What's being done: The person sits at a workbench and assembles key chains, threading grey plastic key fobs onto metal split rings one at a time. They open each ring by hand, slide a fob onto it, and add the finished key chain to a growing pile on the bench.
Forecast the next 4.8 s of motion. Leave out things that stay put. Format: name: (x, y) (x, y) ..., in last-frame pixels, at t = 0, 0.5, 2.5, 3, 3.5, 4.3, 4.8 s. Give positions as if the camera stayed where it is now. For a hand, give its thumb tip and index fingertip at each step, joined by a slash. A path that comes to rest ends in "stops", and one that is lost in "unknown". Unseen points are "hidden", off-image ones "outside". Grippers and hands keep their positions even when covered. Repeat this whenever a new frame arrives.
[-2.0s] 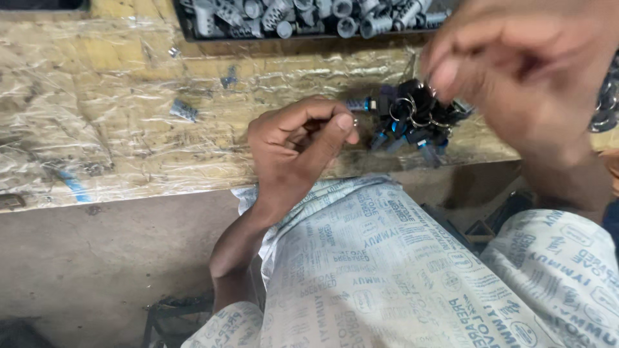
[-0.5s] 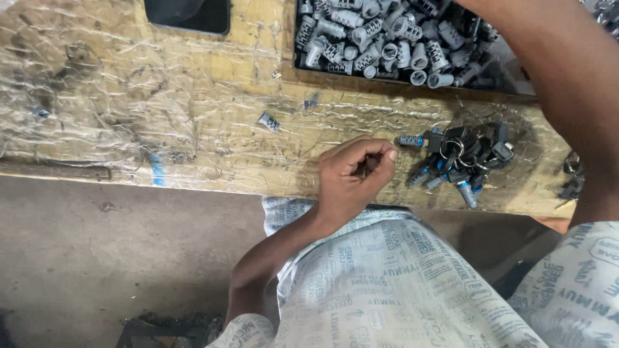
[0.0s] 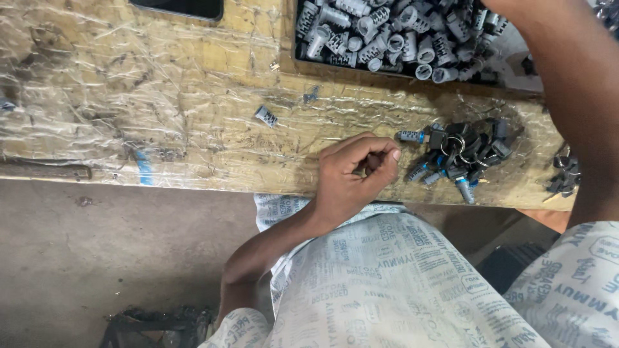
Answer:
grey slotted lock cylinder: hidden hidden (493, 111) (436, 180) (434, 182) (365, 135) (369, 143)
left hand: (398, 156)/(396, 151) (371, 138)/(377, 133) (401, 153)/(409, 159) (425, 172)/(422, 177) (425, 175)/(419, 176) (365, 131)/(356, 127) (367, 142)/(361, 134)

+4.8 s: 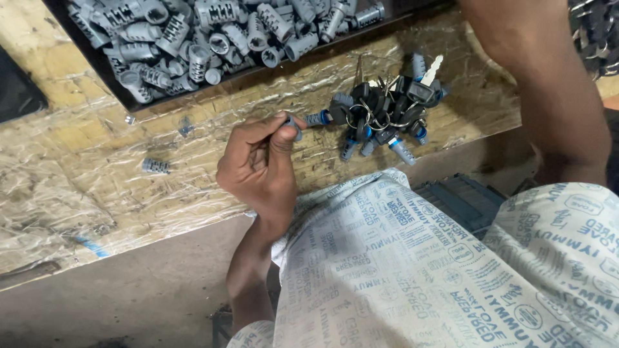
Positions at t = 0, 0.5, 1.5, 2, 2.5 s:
bunch of black-headed keys on rings: (387, 108) (387, 108) (387, 108) (376, 110) (408, 116)
grey slotted lock cylinder: (293, 128) (313, 151) (290, 154) (280, 155) (314, 139)
round blue cap: hidden hidden (323, 178) (287, 146) (328, 133)
left hand: (289, 128)/(282, 122) (313, 147)/(310, 144) (329, 179)/(334, 163) (293, 148)/(289, 134) (336, 151)/(333, 121)

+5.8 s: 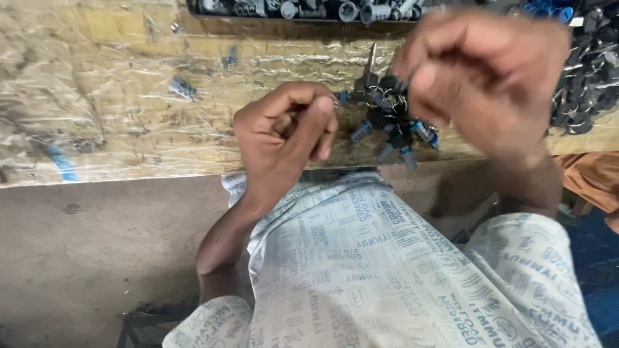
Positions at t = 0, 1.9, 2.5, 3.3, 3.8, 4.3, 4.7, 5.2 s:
left hand: (323, 102)/(334, 102) (310, 82)/(317, 90) (361, 125)/(374, 124) (333, 102)/(342, 97) (308, 87)/(314, 85) (304, 100)/(320, 111) (346, 129)/(352, 148) (351, 136)/(353, 143)

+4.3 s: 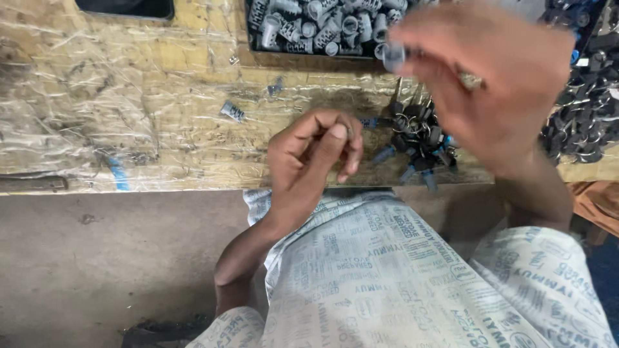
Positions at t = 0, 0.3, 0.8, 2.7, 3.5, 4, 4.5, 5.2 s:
bunch of black-headed keys on rings: (418, 130) (418, 130) (418, 130) (418, 130) (418, 130) (418, 130) (418, 130) (403, 120)
grey slotted lock cylinder: hidden (402, 159) (399, 167) (334, 127) (334, 131) (401, 212) (375, 210) (333, 128)
round blue cap: hidden hidden hidden hidden hidden (393, 209) (365, 210) (330, 126)
left hand: (338, 126)/(352, 136) (376, 153)/(380, 170) (378, 160)/(379, 165) (321, 124)/(316, 119) (322, 129)/(316, 121) (387, 215)/(383, 206) (382, 215)/(384, 199) (333, 135)/(336, 121)

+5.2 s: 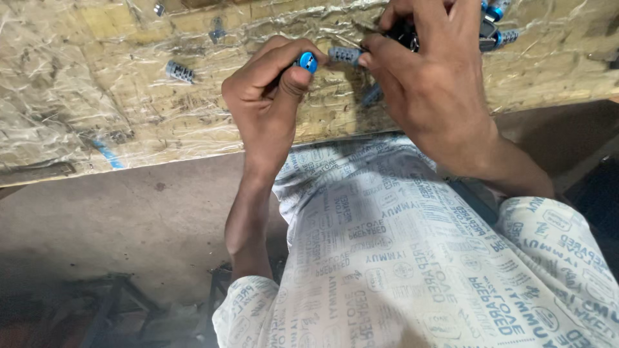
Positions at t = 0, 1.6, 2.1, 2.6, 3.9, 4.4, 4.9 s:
bunch of black-headed keys on rings: (411, 34) (429, 57) stops
grey slotted lock cylinder: (300, 64) hidden hidden (335, 58) stops
round blue cap: (308, 62) (343, 66) (346, 61) hidden (353, 59) stops
left hand: (306, 72)/(316, 53) (338, 78)/(340, 47) (335, 50)/(333, 36) (415, 87)/(417, 53) (298, 49)/(306, 55) (314, 52)/(314, 59) (351, 70)/(354, 69)

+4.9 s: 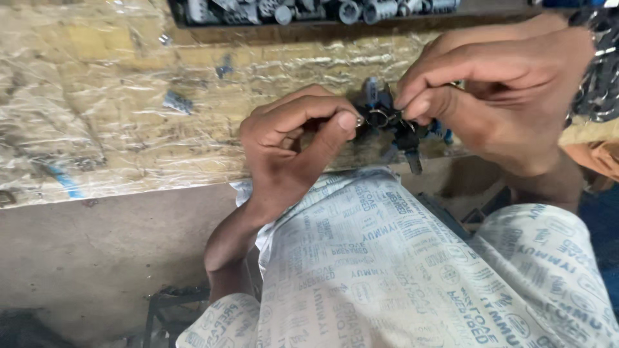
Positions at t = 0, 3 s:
left hand: (345, 116)/(348, 116) (308, 84)/(318, 89)
right hand: (399, 64)/(404, 71) (352, 37)/(356, 20)

